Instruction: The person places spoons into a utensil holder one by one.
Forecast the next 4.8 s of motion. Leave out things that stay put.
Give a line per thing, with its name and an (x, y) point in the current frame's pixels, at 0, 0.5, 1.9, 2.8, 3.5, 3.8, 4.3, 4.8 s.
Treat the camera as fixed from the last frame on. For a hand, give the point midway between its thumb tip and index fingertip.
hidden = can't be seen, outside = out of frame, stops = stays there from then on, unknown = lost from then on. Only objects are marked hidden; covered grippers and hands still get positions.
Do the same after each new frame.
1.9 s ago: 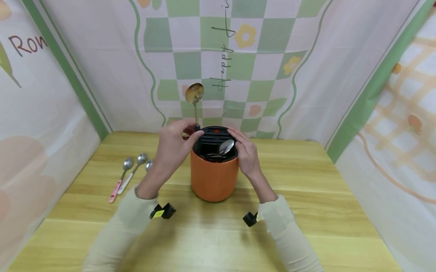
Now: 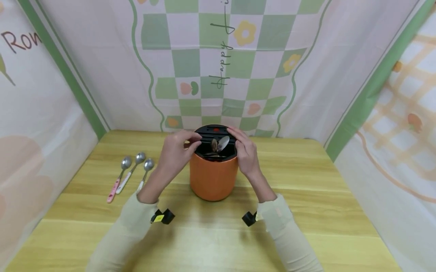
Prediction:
steel spoon with white handle: (144, 178) (144, 178) (144, 178) (144, 180) (149, 181) (151, 175) (158, 167) (165, 158)
left hand: (210, 140) (194, 146) (154, 176) (153, 191) (158, 190) (161, 184) (169, 176) (177, 168)

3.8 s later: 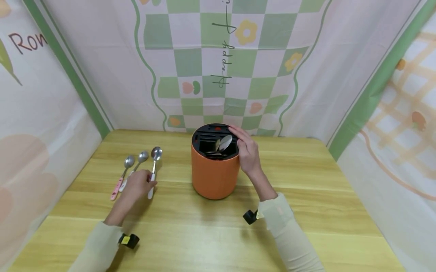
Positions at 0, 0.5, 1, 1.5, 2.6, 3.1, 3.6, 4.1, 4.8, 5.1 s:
steel spoon with white handle: (153, 173) (160, 166) (167, 157) (174, 147) (191, 127) (196, 123) (202, 125) (205, 131) (205, 140) (205, 140)
left hand: (164, 183) (171, 175) (179, 166) (187, 157) (204, 138) (208, 133) (214, 134) (216, 139) (197, 145) (182, 149)

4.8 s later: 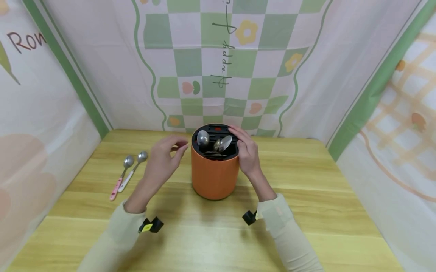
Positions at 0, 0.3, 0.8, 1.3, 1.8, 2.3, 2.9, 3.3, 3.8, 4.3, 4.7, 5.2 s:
steel spoon with patterned white handle: (132, 172) (132, 172) (132, 172) (132, 172) (132, 172) (134, 170) (137, 173) (140, 172) (141, 170) (144, 167) (148, 164) (153, 159)
left hand: (197, 145) (182, 150) (158, 159) (144, 168) (142, 170) (141, 177) (145, 179) (147, 179) (150, 175) (154, 172) (158, 168) (163, 165)

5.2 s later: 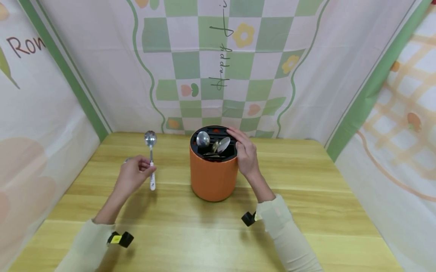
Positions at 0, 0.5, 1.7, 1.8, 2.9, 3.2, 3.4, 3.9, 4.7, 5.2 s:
steel spoon with patterned white handle: (152, 161) (157, 157) (176, 141) (177, 140) (194, 121) (198, 124) (200, 128) (200, 133) (210, 154) (210, 154)
left hand: (162, 167) (168, 163) (188, 150) (189, 149) (205, 130) (210, 133) (211, 136) (211, 141) (187, 150) (164, 161)

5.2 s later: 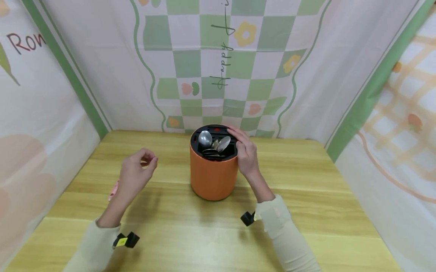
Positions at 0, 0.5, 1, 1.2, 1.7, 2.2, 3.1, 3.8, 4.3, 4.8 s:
steel spoon with pink handle: (118, 182) (118, 182) (118, 182) (118, 182) (121, 178) (121, 179) (127, 175) (141, 165) (151, 158) (160, 153)
left hand: (164, 159) (148, 167) (133, 177) (131, 182) (130, 184) (131, 186) (139, 180) (152, 169) (160, 163) (170, 159)

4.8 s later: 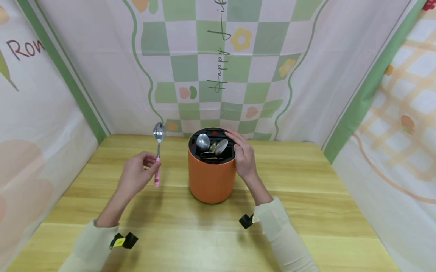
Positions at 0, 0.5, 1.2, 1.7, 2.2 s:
steel spoon with pink handle: (158, 156) (169, 147) (182, 133) (190, 124) (197, 122)
left hand: (168, 162) (180, 155) (193, 143) (201, 134) (208, 131)

